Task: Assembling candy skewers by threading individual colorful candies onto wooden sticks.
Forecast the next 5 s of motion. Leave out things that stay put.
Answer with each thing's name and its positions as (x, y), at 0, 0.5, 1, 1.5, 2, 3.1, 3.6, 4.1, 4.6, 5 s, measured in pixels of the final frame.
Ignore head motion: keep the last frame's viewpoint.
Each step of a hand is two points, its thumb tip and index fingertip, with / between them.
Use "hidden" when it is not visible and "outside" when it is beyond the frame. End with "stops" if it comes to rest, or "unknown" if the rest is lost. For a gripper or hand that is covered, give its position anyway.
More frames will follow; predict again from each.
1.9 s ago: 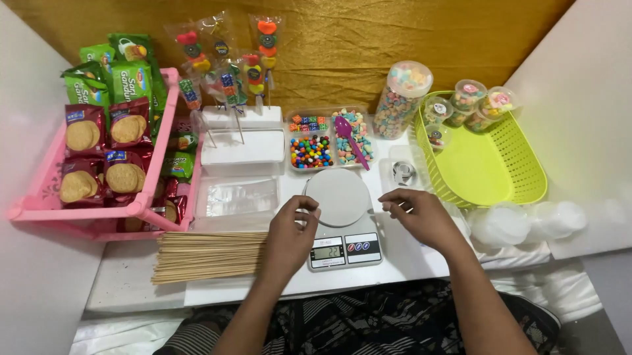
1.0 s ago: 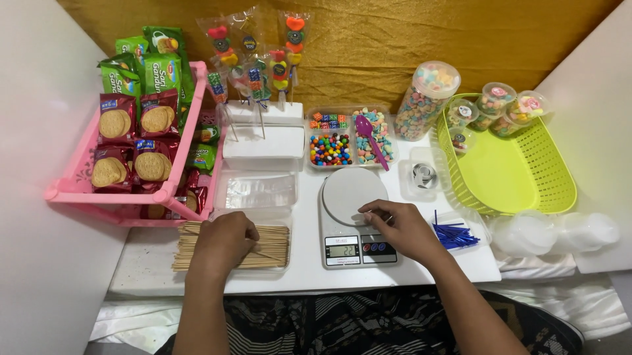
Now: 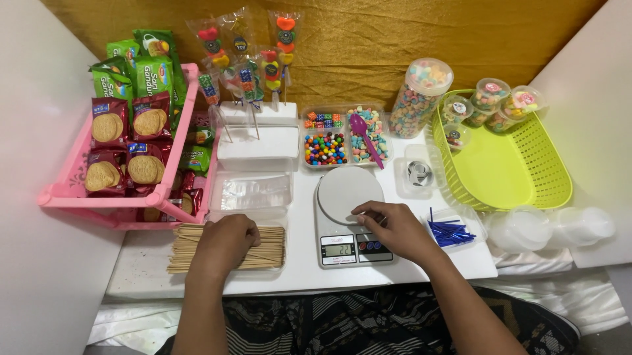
wooden skewer: hidden (244, 224) (327, 232) (371, 232) (370, 228) (371, 229) (373, 234) (376, 263) stops
green dice candy: hidden hidden hidden hidden hidden hidden (335, 156) (337, 200) (338, 204) (344, 207)
left hand: (251, 241)/(258, 243) (253, 224)/(258, 223) (338, 223)/(345, 223) (326, 120)/(331, 117) (331, 120)/(334, 120) (336, 121)/(338, 118) (333, 153)/(337, 142) (337, 195)/(340, 185) (339, 200)/(342, 194) (344, 203)/(348, 195)
right hand: (360, 217)/(352, 212) (359, 217)/(352, 213) (345, 213)/(334, 213) (377, 187)/(361, 191) (369, 190)/(353, 194) (368, 190)/(354, 197) (369, 194)/(352, 199) (361, 227)/(346, 235) stops

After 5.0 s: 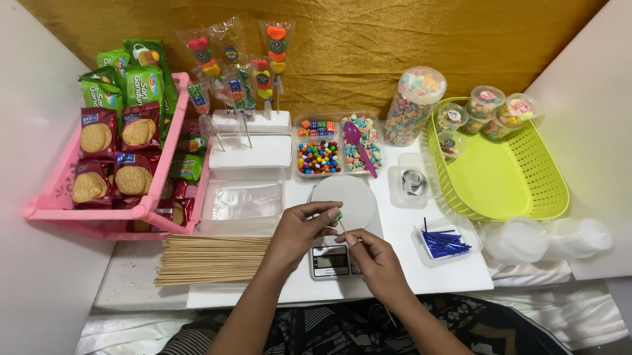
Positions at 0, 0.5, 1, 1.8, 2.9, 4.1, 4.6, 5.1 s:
wooden skewer: (366, 272) (367, 272) (361, 270) (357, 260) (364, 251) (368, 247) (358, 262) (356, 263)
green dice candy: (337, 216) (342, 218) (336, 217) (345, 233) (352, 225) (354, 221) (344, 238) (341, 240)
left hand: (337, 212)/(341, 204) (346, 216)/(345, 212) (341, 214)/(338, 212) (350, 225)/(346, 226) (332, 187)/(328, 185) (339, 149)/(334, 149) (325, 212)/(324, 202) (326, 206)/(327, 202)
right hand: (350, 237)/(336, 244) (349, 237)/(338, 242) (349, 240)/(337, 247) (349, 240)/(336, 244) (356, 232)/(346, 243) (358, 229)/(344, 239) (348, 246)/(339, 260) (346, 249)/(336, 261)

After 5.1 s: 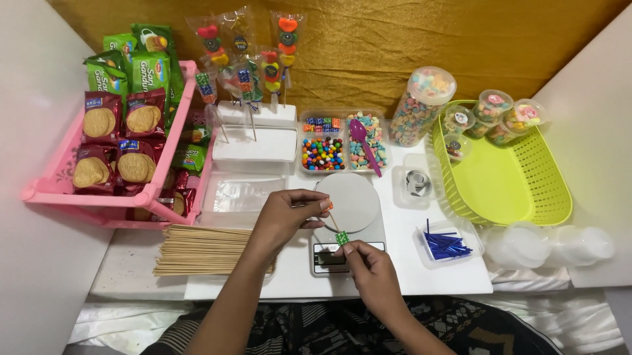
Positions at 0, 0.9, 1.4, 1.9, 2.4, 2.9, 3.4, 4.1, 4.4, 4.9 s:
wooden skewer: (357, 262) (359, 264) (360, 265) (362, 260) (362, 261) (363, 258) (368, 249) stops
green dice candy: (342, 239) (345, 237) (347, 236) (351, 232) (350, 232) (352, 230) (359, 225) (356, 224) stops
orange dice candy: (328, 206) (335, 209) (341, 213) (347, 221) (347, 222) (349, 220) (355, 215) (352, 214) stops
left hand: (329, 204)/(330, 200) (337, 206)/(336, 204) (343, 212)/(342, 207) (350, 219)/(348, 218) (351, 220)/(347, 225) (346, 209)/(342, 214) (310, 125)/(319, 127) (314, 126)/(321, 124) (317, 126)/(322, 122) (319, 123)/(320, 117)
right hand: (346, 247)/(336, 259) (349, 246)/(338, 258) (350, 245)/(340, 257) (353, 243)/(343, 254) (351, 242)/(340, 249) (354, 240)/(343, 248) (361, 234)/(348, 240) stops

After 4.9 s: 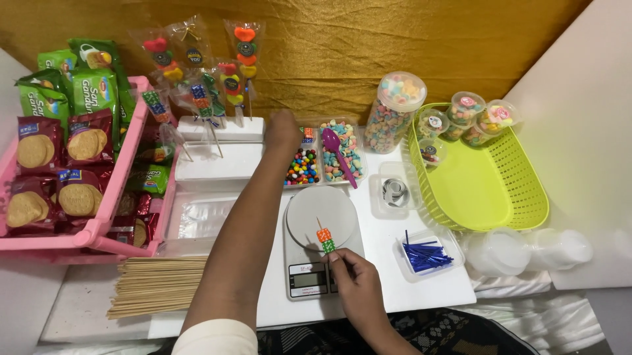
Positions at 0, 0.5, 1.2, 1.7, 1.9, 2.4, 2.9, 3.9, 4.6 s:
left hand: (291, 134)/(293, 127) (294, 141)/(295, 141) (308, 175)/(299, 169) (294, 168)/(298, 167) (294, 164)/(302, 161) (286, 165)/(301, 158) (313, 199)/(316, 191) (311, 221)/(310, 213) (312, 219)/(312, 213)

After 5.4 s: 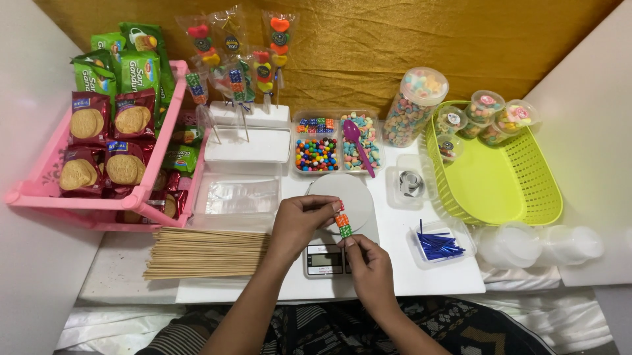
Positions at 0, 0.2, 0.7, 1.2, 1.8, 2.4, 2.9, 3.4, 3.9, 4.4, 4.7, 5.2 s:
wooden skewer: (355, 254) (355, 254) (356, 254) (357, 255) (357, 253) (358, 251) (357, 252) (363, 252) (362, 259) (367, 259) (380, 240) (371, 248)
green dice candy: (346, 231) (346, 230) (346, 230) (346, 229) (347, 228) (348, 224) (345, 226) (350, 226) (341, 235) (344, 237) (371, 213) (363, 220)
orange dice candy: (342, 221) (342, 220) (343, 220) (343, 219) (344, 218) (344, 213) (342, 216) (345, 216) (333, 227) (335, 228) (368, 202) (361, 208)
red dice candy: (339, 207) (340, 207) (341, 209) (340, 208) (341, 208) (341, 203) (339, 206) (340, 205) (326, 218) (327, 221) (367, 190) (359, 197)
small clear plastic bag: hidden hidden hidden hidden hidden (247, 193) (244, 194) (295, 229) (318, 253) (320, 254) (332, 237) (326, 212)
left hand: (340, 204)/(340, 199) (342, 206)/(340, 200) (342, 208)/(342, 208) (342, 208)/(341, 209) (339, 204)/(341, 205) (252, 205)/(248, 181) (239, 178)/(243, 182) (304, 218)/(310, 216) (328, 242)/(334, 243) (331, 246)/(335, 243) (353, 252)/(342, 274) (334, 218)/(342, 213)
right hand: (349, 241)/(339, 250) (350, 240)/(338, 249) (349, 239)/(337, 246) (349, 238)/(339, 244) (350, 238)/(339, 246) (351, 234)/(339, 240) (349, 235)/(338, 244) (355, 234)/(339, 239) (347, 240)/(336, 250) (350, 243)/(339, 250) (375, 224)/(358, 227) (366, 230)/(349, 233)

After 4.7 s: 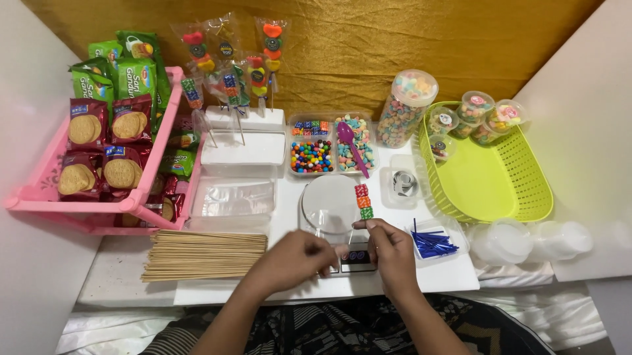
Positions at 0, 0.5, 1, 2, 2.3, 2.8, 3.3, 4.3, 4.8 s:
wooden skewer: (375, 240) (366, 247) (354, 254) (347, 260) (350, 258) (351, 257) (352, 253) (348, 243) (341, 240)
green dice candy: (366, 213) (358, 220) (342, 229) (332, 236) (336, 233) (338, 231) (341, 226) (339, 214) (326, 212)
orange dice candy: (363, 202) (356, 208) (337, 219) (326, 227) (331, 223) (334, 220) (337, 215) (336, 204) (322, 201)
red dice candy: (361, 190) (354, 197) (332, 208) (321, 216) (326, 212) (330, 211) (334, 205) (331, 194) (318, 192)
small clear plastic bag: (328, 237) (322, 212) (306, 202) (304, 197) (311, 196) (322, 196) (328, 201) (326, 207) (315, 206)
left hand: (348, 251)/(338, 273) (330, 218)/(338, 214) (305, 197)/(289, 206) (300, 191)/(288, 196) (305, 194)/(293, 198) (329, 207)/(326, 201) (340, 222)/(332, 203) (340, 228)/(337, 217) (338, 222)/(337, 224)
right hand: (370, 223)/(353, 227) (361, 230)/(345, 233) (345, 238)/(330, 243) (337, 244)/(324, 250) (339, 241)/(328, 247) (341, 239)/(329, 248) (344, 234)/(337, 252) (346, 237)/(340, 253) (341, 241)/(337, 258)

